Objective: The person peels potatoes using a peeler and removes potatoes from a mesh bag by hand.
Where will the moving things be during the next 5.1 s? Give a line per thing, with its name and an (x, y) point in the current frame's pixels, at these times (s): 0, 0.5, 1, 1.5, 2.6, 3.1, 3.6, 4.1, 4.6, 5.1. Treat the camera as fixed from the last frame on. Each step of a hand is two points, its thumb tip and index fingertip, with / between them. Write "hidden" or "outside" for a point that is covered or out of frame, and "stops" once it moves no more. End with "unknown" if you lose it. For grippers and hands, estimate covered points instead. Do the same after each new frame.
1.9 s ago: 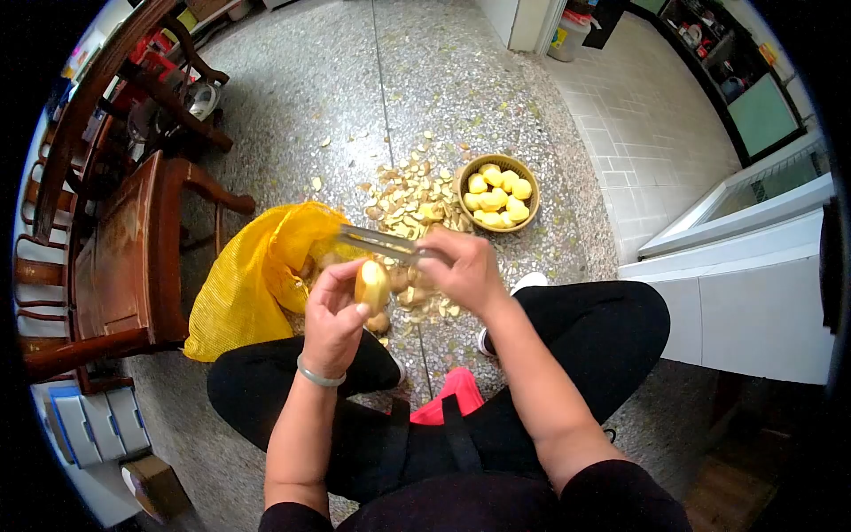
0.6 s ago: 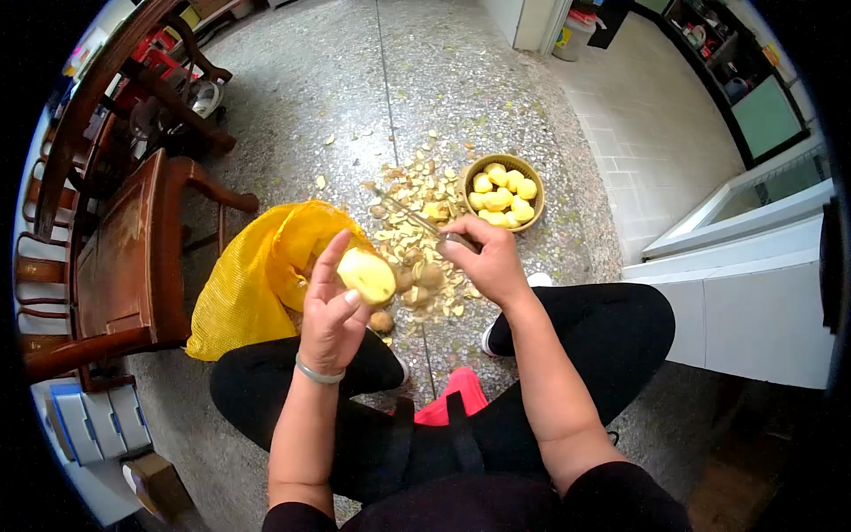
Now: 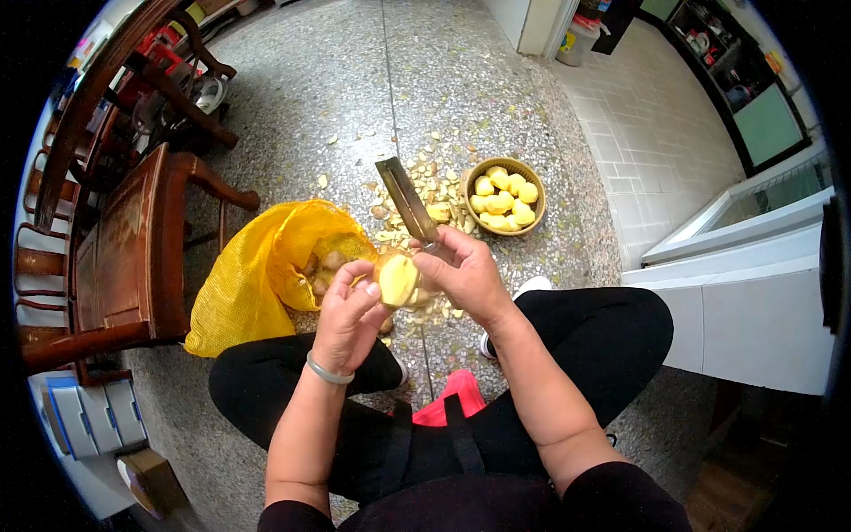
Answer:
partly peeled potato: (396, 278) (369, 277) (365, 266) (373, 278) (362, 272) (363, 269) (352, 263) (363, 273) (358, 263) (358, 261)
metal peeler: (410, 205) (383, 252) (358, 289) (402, 235) (368, 275) (408, 221) (357, 283) (409, 225) (362, 283) (397, 228)
left hand: (372, 283)/(375, 263) (351, 283)/(359, 258) (331, 281)/(353, 257) (354, 284)/(363, 254) (362, 289)/(360, 255) (350, 278)/(356, 245) (340, 280)/(349, 250) (351, 289)/(363, 255) (345, 274)/(350, 251) (343, 273)/(349, 244)
right hand: (415, 257)/(416, 248) (422, 269)/(422, 250) (410, 288)/(406, 269) (433, 260)/(435, 243) (422, 277)/(418, 262) (437, 257)/(438, 242) (408, 286)/(407, 263) (438, 255)/(439, 241) (415, 281)/(411, 261) (428, 261)/(428, 243)

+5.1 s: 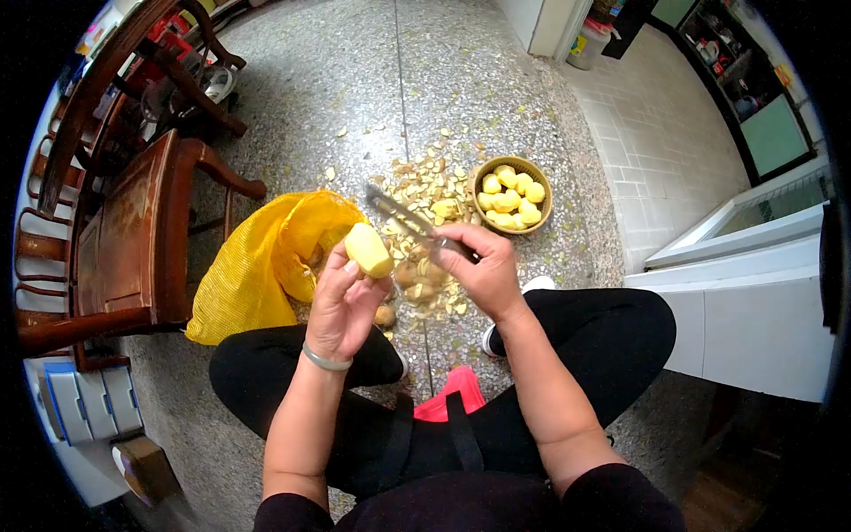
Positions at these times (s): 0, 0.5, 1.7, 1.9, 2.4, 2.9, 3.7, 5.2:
partly peeled potato: (368, 250) (369, 272) (388, 288) (387, 275) (383, 266) (366, 271) (367, 256) (378, 275)
metal peeler: (408, 219) (411, 222) (426, 226) (402, 242) (420, 224) (396, 256) (417, 220) (396, 243)
left hand: (353, 261)/(360, 233) (351, 287)/(369, 243) (372, 288)/(382, 254) (380, 283)/(374, 247) (381, 284)/(366, 244) (380, 276)/(365, 253) (352, 256)/(368, 232) (380, 279)/(368, 248)
right hand: (438, 254)/(439, 236) (434, 255)/(433, 242) (456, 246)/(455, 231) (443, 260)/(438, 241) (450, 249)/(448, 234) (437, 265)/(434, 245) (444, 251)/(446, 234) (437, 258)/(437, 241)

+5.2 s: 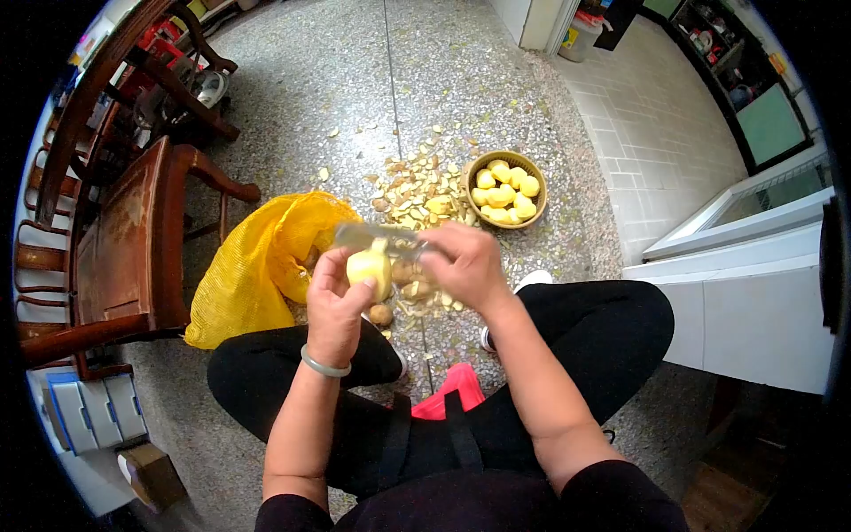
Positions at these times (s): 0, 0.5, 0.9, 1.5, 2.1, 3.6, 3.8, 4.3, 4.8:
partly peeled potato: (368, 274) (357, 259) (361, 269) (359, 263) (366, 282) (375, 273) (362, 263) (365, 256) (353, 262)
metal peeler: (386, 242) (357, 279) (384, 246) (347, 288) (397, 231) (366, 262) (416, 207) (412, 202) (381, 247)
left hand: (371, 278)/(358, 247) (343, 267)/(351, 247) (345, 271)/(357, 242) (331, 272)/(350, 243) (350, 287)/(358, 247) (359, 270)/(374, 241) (349, 273)/(366, 237) (350, 265)/(354, 229) (345, 268)/(346, 238)
right hand: (428, 255)/(428, 239) (409, 276)/(405, 255) (420, 269)/(416, 246) (405, 283)/(403, 258) (434, 255)/(432, 235) (420, 266)/(420, 244) (443, 236)/(445, 219) (435, 239)/(434, 224) (420, 261)/(419, 242)

